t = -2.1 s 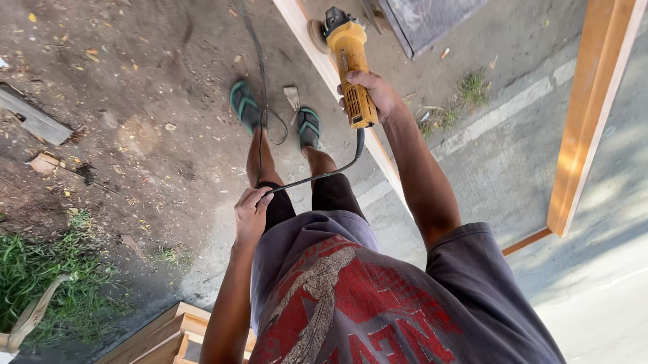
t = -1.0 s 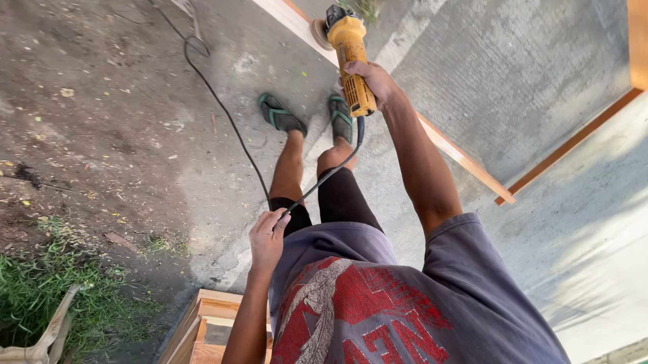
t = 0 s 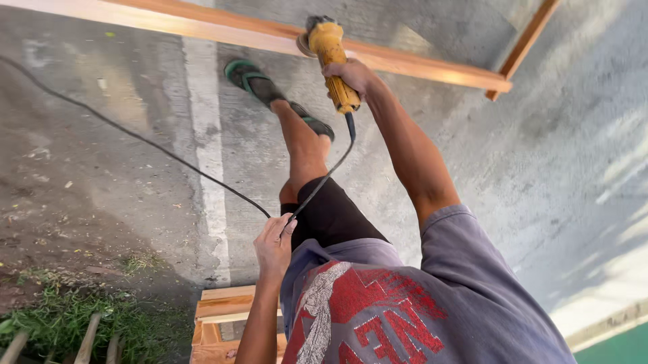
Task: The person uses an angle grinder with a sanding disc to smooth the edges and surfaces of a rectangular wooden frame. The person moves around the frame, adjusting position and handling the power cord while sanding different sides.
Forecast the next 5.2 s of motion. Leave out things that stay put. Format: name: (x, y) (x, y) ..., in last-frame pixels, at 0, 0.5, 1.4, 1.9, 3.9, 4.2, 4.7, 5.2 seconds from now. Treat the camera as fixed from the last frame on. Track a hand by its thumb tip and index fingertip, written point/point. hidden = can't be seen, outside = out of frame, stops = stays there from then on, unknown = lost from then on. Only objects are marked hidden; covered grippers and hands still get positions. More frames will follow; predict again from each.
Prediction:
yellow angle grinder: (331, 59) (421, 74) (499, 83) (506, 82) hidden hidden hidden hidden
black power cord: (298, 210) (377, 185) (434, 138) (431, 135) outside outside outside outside
left hand: (293, 221)/(289, 214) (373, 193)/(368, 187) (432, 142)/(429, 137) (426, 140)/(426, 135) outside outside outside outside
right hand: (324, 71)/(325, 73) (413, 86)/(412, 90) (490, 86)/(495, 94) (496, 85)/(493, 87) unknown

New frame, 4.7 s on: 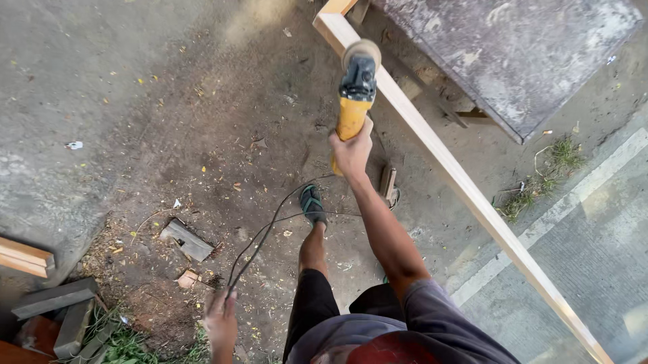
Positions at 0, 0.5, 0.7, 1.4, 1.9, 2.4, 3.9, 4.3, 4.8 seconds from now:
yellow angle grinder: (354, 101) (318, 63) (321, 75) (417, 182) (470, 249) (510, 293) outside outside outside
black power cord: (253, 253) (261, 245) (259, 245) (319, 282) (360, 297) (418, 317) outside outside outside
left hand: (231, 293)/(233, 289) (240, 282)/(241, 278) (238, 282)/(237, 277) (300, 312)/(296, 307) (342, 312)/(341, 304) (410, 325)/(412, 318) outside outside outside
right hand: (335, 131)/(360, 115) (302, 94)/(326, 80) (305, 103)/(330, 90) (402, 201)/(423, 194) (452, 258)/(471, 258) (494, 295)/(506, 299) outside outside outside

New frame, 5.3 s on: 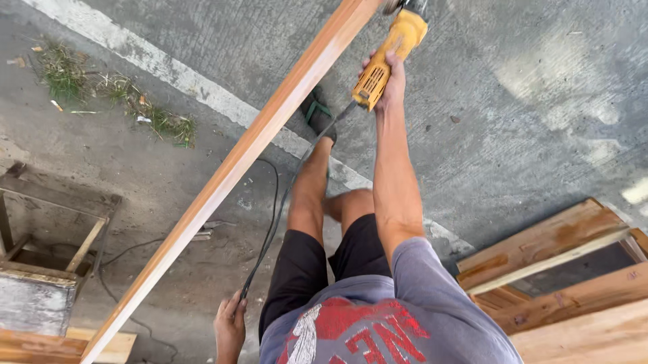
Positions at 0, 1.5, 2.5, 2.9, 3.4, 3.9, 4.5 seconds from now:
yellow angle grinder: (395, 49) (284, 238) (262, 196) (245, 270) (315, 316) outside outside
black power cord: (263, 251) (230, 315) (216, 307) (197, 328) (213, 344) (278, 183) (278, 183)
left hand: (243, 303)/(240, 293) (219, 355)/(216, 347) (211, 345)/(210, 338) (201, 357)/(199, 354) outside/(204, 357) outside outside
right hand: (392, 58)/(376, 59) (275, 245)/(277, 235) (249, 211)/(259, 197) (235, 284)/(240, 270) (310, 324)/(309, 312) (356, 363)/(348, 357) outside

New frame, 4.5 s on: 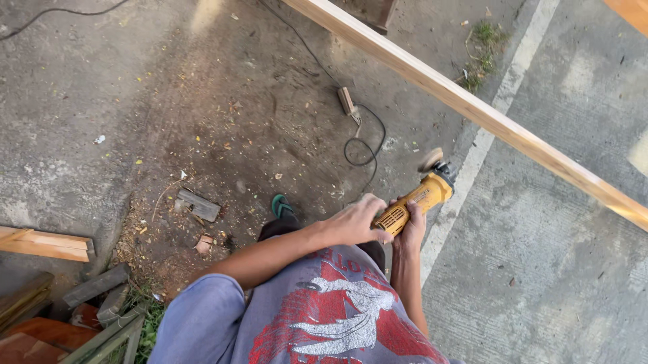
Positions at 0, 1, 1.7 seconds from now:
yellow angle grinder: (419, 198) (103, 50) hidden
left hand: (385, 236)/(382, 211) (125, 89)/(143, 83) unknown
right hand: (410, 202)/(404, 196) (157, 83)/(162, 68) (239, 33)/(257, 41)

